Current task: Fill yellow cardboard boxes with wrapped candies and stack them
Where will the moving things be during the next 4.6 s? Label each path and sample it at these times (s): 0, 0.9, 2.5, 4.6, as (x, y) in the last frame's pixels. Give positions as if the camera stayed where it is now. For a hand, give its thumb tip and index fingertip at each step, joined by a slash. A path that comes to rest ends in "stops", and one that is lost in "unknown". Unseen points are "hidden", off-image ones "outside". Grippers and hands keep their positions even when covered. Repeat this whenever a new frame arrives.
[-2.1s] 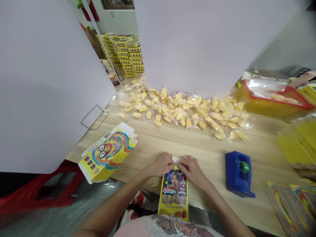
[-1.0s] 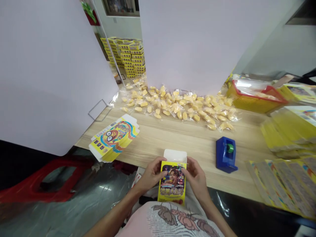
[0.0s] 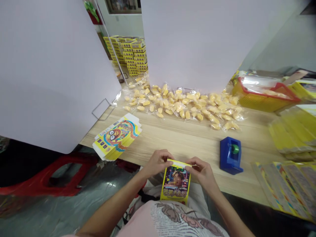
yellow printed cardboard box: (176, 182) (178, 179) (170, 178) hidden
yellow printed cardboard box: (117, 134) (117, 134) (117, 134) (157, 129)
left hand: (174, 162)/(175, 162) (177, 164)/(176, 157) (187, 168)/(188, 165) (165, 137)/(156, 118)
right hand: (186, 166)/(186, 164) (241, 164)/(239, 163) (187, 169)/(188, 167) unknown

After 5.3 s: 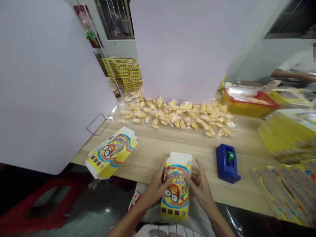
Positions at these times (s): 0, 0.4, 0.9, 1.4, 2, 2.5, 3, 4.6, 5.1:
yellow printed cardboard box: (176, 188) (179, 194) (177, 199) (177, 197) (176, 198) (170, 180) (163, 178) (170, 173) (167, 164)
left hand: (172, 178)/(169, 162) (173, 168)/(172, 174) (173, 175)/(174, 175) (173, 174)/(171, 175) (173, 175)/(173, 175) (172, 158)/(171, 153) (174, 156)/(174, 153) (169, 185)/(175, 167) (171, 120)/(170, 119)
right hand: (188, 177)/(192, 162) (192, 175)/(188, 173) (190, 177)/(186, 179) (188, 174)/(187, 178) (194, 183)/(190, 176) (233, 165)/(232, 168) (236, 180)/(232, 182) unknown

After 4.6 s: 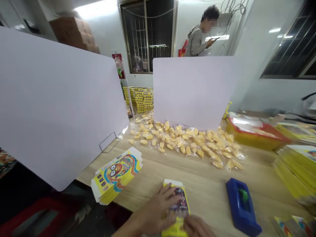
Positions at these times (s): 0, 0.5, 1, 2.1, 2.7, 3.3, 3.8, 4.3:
yellow printed cardboard box: (175, 207) (171, 195) (171, 195) (171, 195) (171, 195) (178, 202) (179, 192) (179, 192)
wrapped yellow candy: hidden hidden (171, 138) (169, 162) (172, 186) hidden hidden hidden
wrapped yellow candy: hidden hidden (179, 139) (184, 163) (179, 186) hidden hidden hidden
wrapped yellow candy: hidden hidden hidden hidden (184, 156) (184, 156) (178, 157) (171, 158)
left hand: (176, 221)/(183, 198) (178, 144)/(178, 143) (175, 141)/(171, 138) (169, 157)/(169, 159) (168, 184)/(171, 187) (176, 184)/(172, 189) (183, 157)/(185, 156) (173, 149)/(173, 156)

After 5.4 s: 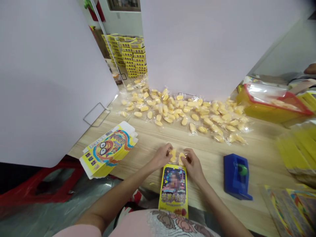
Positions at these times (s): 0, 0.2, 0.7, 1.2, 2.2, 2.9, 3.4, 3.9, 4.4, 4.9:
yellow printed cardboard box: (174, 190) (174, 190) (176, 189) (173, 206) (175, 212) (175, 213) (177, 199) (174, 189) (175, 193) (173, 203)
left hand: (171, 156)/(174, 151) (170, 159)/(174, 158) (172, 175)/(169, 153) (167, 197)/(169, 177) (173, 192)/(175, 186) (174, 194)/(173, 191) (180, 183)/(176, 171) (180, 179)/(176, 163) (184, 178)/(180, 166) (189, 196)/(192, 183)
right hand: (182, 157)/(183, 152) (183, 160)/(181, 157) (180, 171)/(183, 175) (171, 193)/(166, 179) (191, 198)/(187, 192) (189, 198)/(187, 194) (225, 195)/(224, 187) (246, 183)/(242, 184) (247, 200)/(241, 201) (202, 193)/(202, 199)

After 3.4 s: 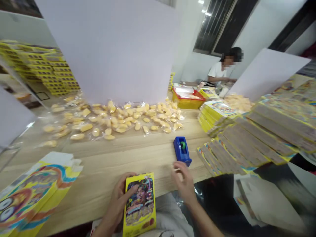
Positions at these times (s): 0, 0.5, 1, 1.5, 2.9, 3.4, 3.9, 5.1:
yellow printed cardboard box: (140, 203) (135, 196) (135, 198) (134, 208) (220, 116) outside hidden hidden
yellow printed cardboard box: (32, 191) (32, 191) (32, 191) (32, 191) hidden hidden (114, 163) (140, 196)
left hand: (138, 185)/(135, 177) (137, 181)/(134, 170) (140, 178)/(137, 170) (146, 190)/(149, 178) unknown
right hand: (174, 171)/(173, 166) (185, 155)/(185, 158) (189, 166)/(188, 170) (156, 181)/(157, 185) (243, 149)/(246, 138) outside unknown

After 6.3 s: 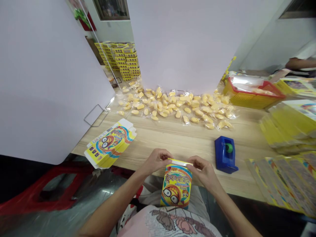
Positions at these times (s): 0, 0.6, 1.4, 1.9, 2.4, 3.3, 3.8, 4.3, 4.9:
yellow printed cardboard box: (177, 185) (177, 186) (169, 169) (166, 169) (165, 178) (174, 153) (170, 155) (171, 147) (171, 147)
wrapped yellow candy: hidden hidden hidden hidden hidden hidden hidden (181, 112) (179, 125)
left hand: (174, 163)/(174, 162) (174, 167)/(174, 168) (171, 148)/(170, 144) (175, 150)/(175, 147) (180, 164)/(184, 162) (152, 148)/(162, 130) (169, 152)/(173, 145) (182, 112)/(180, 109) (177, 116)/(177, 123)
right hand: (186, 165)/(186, 165) (189, 170)/(188, 172) (232, 158)/(230, 159) (232, 172)/(228, 174) (184, 167)/(186, 171) (185, 163)/(182, 151) (183, 147)/(181, 144) (183, 117)/(183, 116) (181, 117)/(181, 123)

